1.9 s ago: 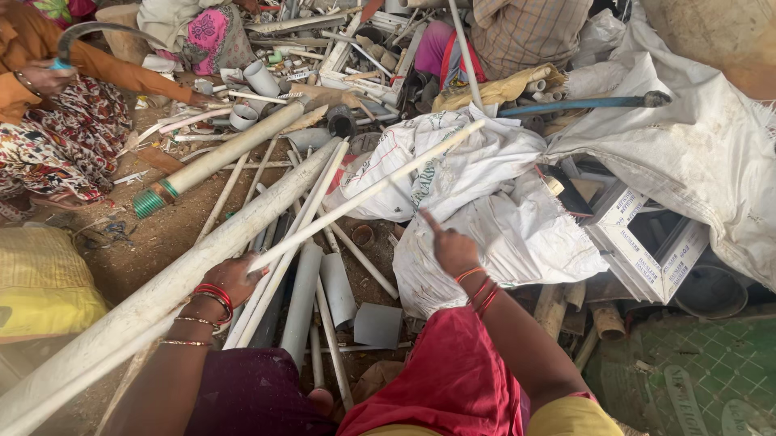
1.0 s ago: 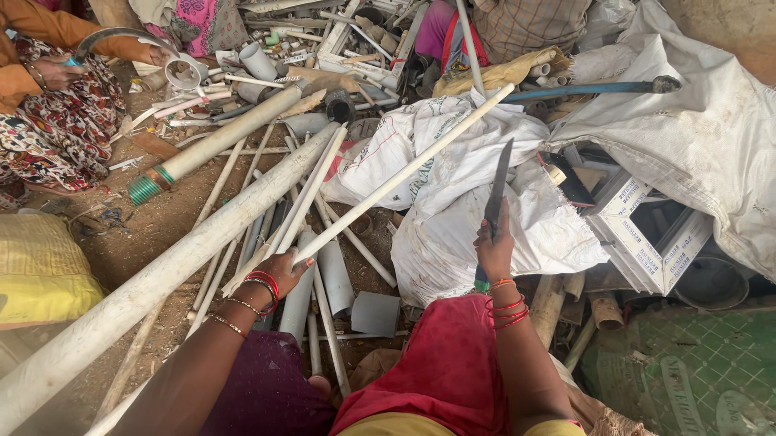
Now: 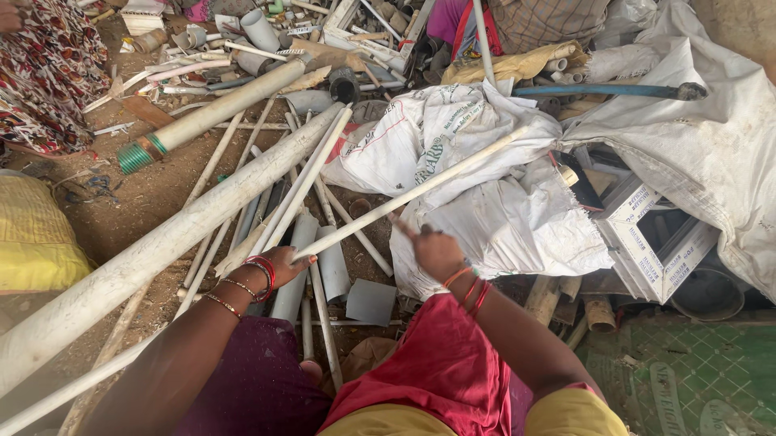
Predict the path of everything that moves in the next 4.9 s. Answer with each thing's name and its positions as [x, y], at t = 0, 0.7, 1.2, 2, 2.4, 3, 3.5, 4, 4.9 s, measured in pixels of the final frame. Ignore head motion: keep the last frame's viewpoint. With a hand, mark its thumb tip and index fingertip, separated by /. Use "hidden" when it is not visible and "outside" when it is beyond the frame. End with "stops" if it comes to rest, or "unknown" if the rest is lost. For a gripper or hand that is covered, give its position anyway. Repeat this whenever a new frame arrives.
knife with green handle: [400, 225] [464, 189] [409, 213] [400, 231] [468, 179] [469, 180] [453, 186] [392, 232] [413, 222]
left hand: [318, 259]/[294, 268] [314, 271]/[299, 257] [305, 272]/[297, 250] [322, 261]/[311, 262] [298, 274]/[303, 254] [316, 270]/[311, 264] [319, 272]/[304, 263] [321, 266]/[309, 268] [317, 279]/[307, 265]
right hand: [424, 243]/[398, 216] [470, 210]/[463, 175] [422, 232]/[404, 199] [411, 248]/[396, 216] [478, 207]/[472, 174] [478, 211]/[472, 175] [463, 214]/[454, 179] [415, 250]/[390, 221] [426, 244]/[410, 209]

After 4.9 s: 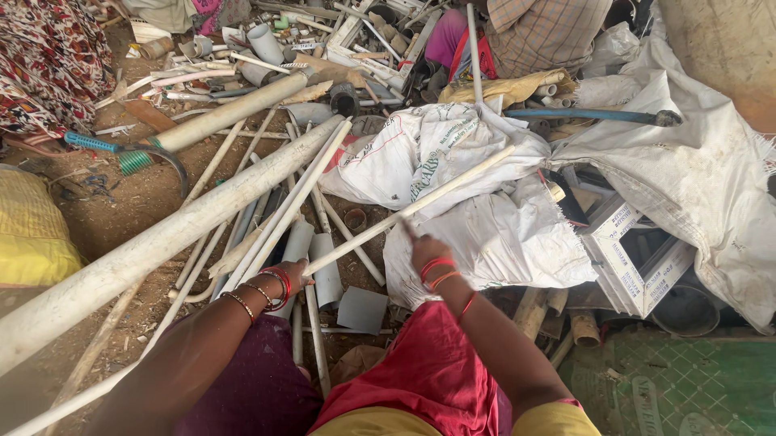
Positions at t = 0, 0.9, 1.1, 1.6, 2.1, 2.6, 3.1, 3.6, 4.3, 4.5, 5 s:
long thin white PVC pipe: [314, 266] [289, 266] [311, 263] [322, 273] [325, 266] [325, 267] [326, 270] [328, 270] [339, 262] stops
knife with green handle: [409, 229] [419, 215] [377, 246] [402, 235] [393, 235] [383, 230] [383, 252] [436, 221] [419, 241] [434, 236] [465, 211]
left hand: [314, 283]/[304, 270] [285, 279]/[276, 273] [314, 270]/[301, 270] [333, 278]/[314, 281] [332, 273]/[314, 274] [335, 273]/[314, 282] [338, 273]/[315, 287] [340, 274]/[316, 291] [346, 277]/[328, 268] stops
right hand: [421, 250]/[406, 217] [418, 243]/[420, 212] [377, 258]/[379, 230] [402, 253]/[402, 225] [400, 254]/[396, 226] [407, 254]/[386, 228] [424, 263]/[393, 245] [449, 241]/[430, 214] [411, 243]/[411, 248] [429, 236]/[428, 237] [433, 243]/[455, 228]

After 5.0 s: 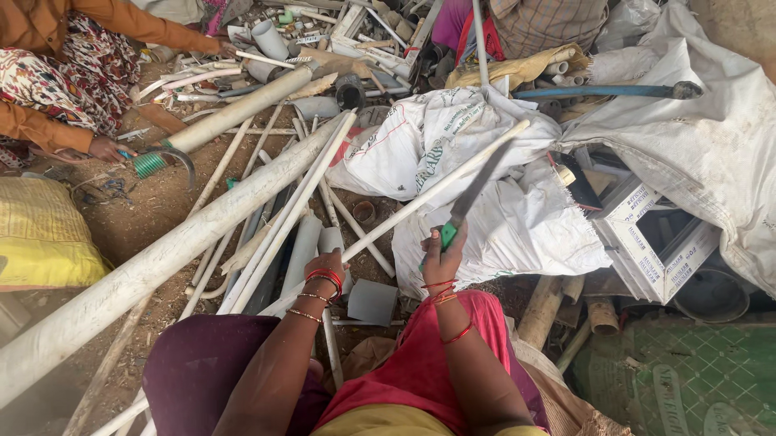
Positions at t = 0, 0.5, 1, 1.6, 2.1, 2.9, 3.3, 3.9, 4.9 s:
knife with green handle: [467, 200] [387, 232] [422, 225] [480, 183] [472, 191] [388, 245] [450, 208] [423, 226] [435, 212]
left hand: [346, 263]/[336, 259] [353, 260]/[335, 265] [356, 263]/[337, 272] [352, 272]/[338, 274] [348, 273]/[335, 274] [375, 255]/[366, 251] [360, 270]/[349, 260] [365, 265]/[347, 272] [366, 262]/[348, 278]
right hand: [434, 233]/[457, 217] [402, 250]/[412, 244] [431, 237]/[441, 232] [473, 201]/[487, 204] [470, 214]/[482, 211] [424, 269]/[397, 245] [462, 234]/[451, 202] [447, 238]/[429, 214] [454, 235]/[441, 207]

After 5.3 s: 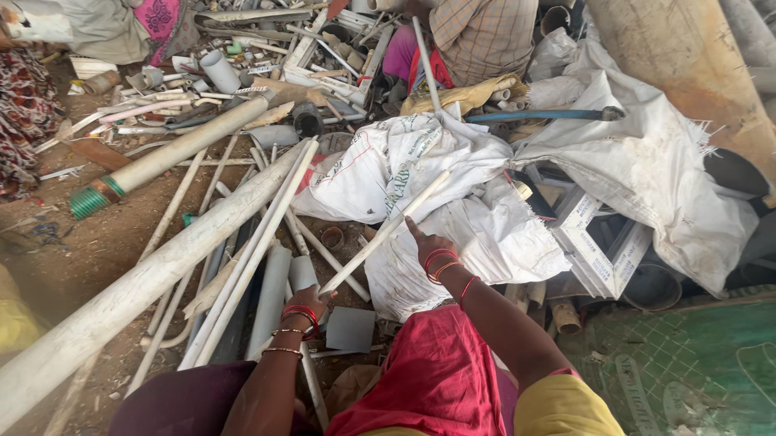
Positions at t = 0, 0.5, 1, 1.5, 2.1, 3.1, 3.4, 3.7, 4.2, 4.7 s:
knife with green handle: [409, 220] [407, 226] [433, 197] [417, 208] [424, 198] [395, 222] [386, 229] [404, 223] [391, 233] [411, 208]
left hand: [336, 292]/[317, 292] [331, 294]/[318, 288] [329, 286]/[313, 315] [333, 289]/[316, 309] [331, 297]/[311, 307] [327, 291]/[307, 321] [327, 289]/[308, 320] [320, 286]/[307, 322] [318, 292]/[304, 303] [321, 296]/[301, 298]
right hand: [432, 240]/[416, 213] [411, 246]/[409, 220] [431, 222]/[433, 200] [423, 230]/[426, 207] [425, 223]/[428, 203] [407, 245]/[411, 237] [396, 258]/[392, 232] [407, 246]/[406, 221] [399, 250]/[387, 224] [417, 234]/[416, 208]

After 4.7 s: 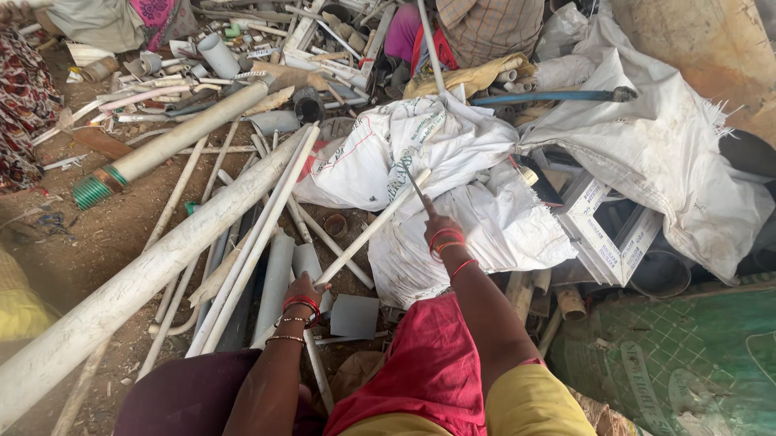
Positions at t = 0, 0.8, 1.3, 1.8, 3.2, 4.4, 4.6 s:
knife with green handle: [421, 195] [425, 205] [381, 239] [373, 242] [425, 205] [387, 234] [420, 203]
left hand: [330, 283]/[310, 284] [320, 275]/[319, 301] [326, 277]/[314, 292] stops
right hand: [426, 222]/[426, 195] [421, 231]/[423, 204] [392, 260]/[381, 234] [397, 266]/[386, 242] [422, 236]/[436, 212] [415, 253]/[399, 225] [434, 236]/[425, 206]

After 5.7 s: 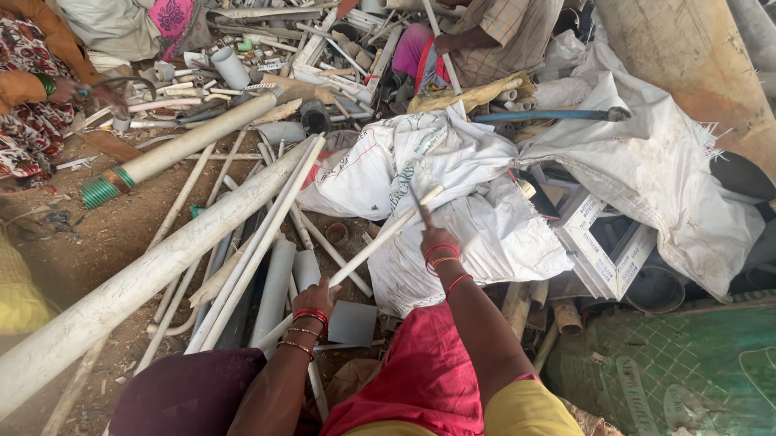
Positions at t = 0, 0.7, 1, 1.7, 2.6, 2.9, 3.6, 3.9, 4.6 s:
knife with green handle: [422, 210] [401, 214] [407, 222] [418, 209] [404, 225] [439, 199] [415, 211] [438, 196] [428, 199]
left hand: [339, 286]/[326, 283] [340, 287]/[330, 280] [340, 285]/[329, 280] [342, 282]/[322, 300] [340, 289]/[326, 292] [340, 289]/[327, 291] [352, 288]/[331, 311] [348, 289]/[330, 305] [341, 292]/[328, 294]
right hand: [424, 230]/[428, 204] [419, 238]/[416, 211] [413, 249]/[411, 224] [420, 240]/[419, 212] [408, 252]/[407, 222] [437, 232]/[439, 203] [424, 243]/[424, 214] [435, 230]/[438, 201] [429, 223]/[436, 197]

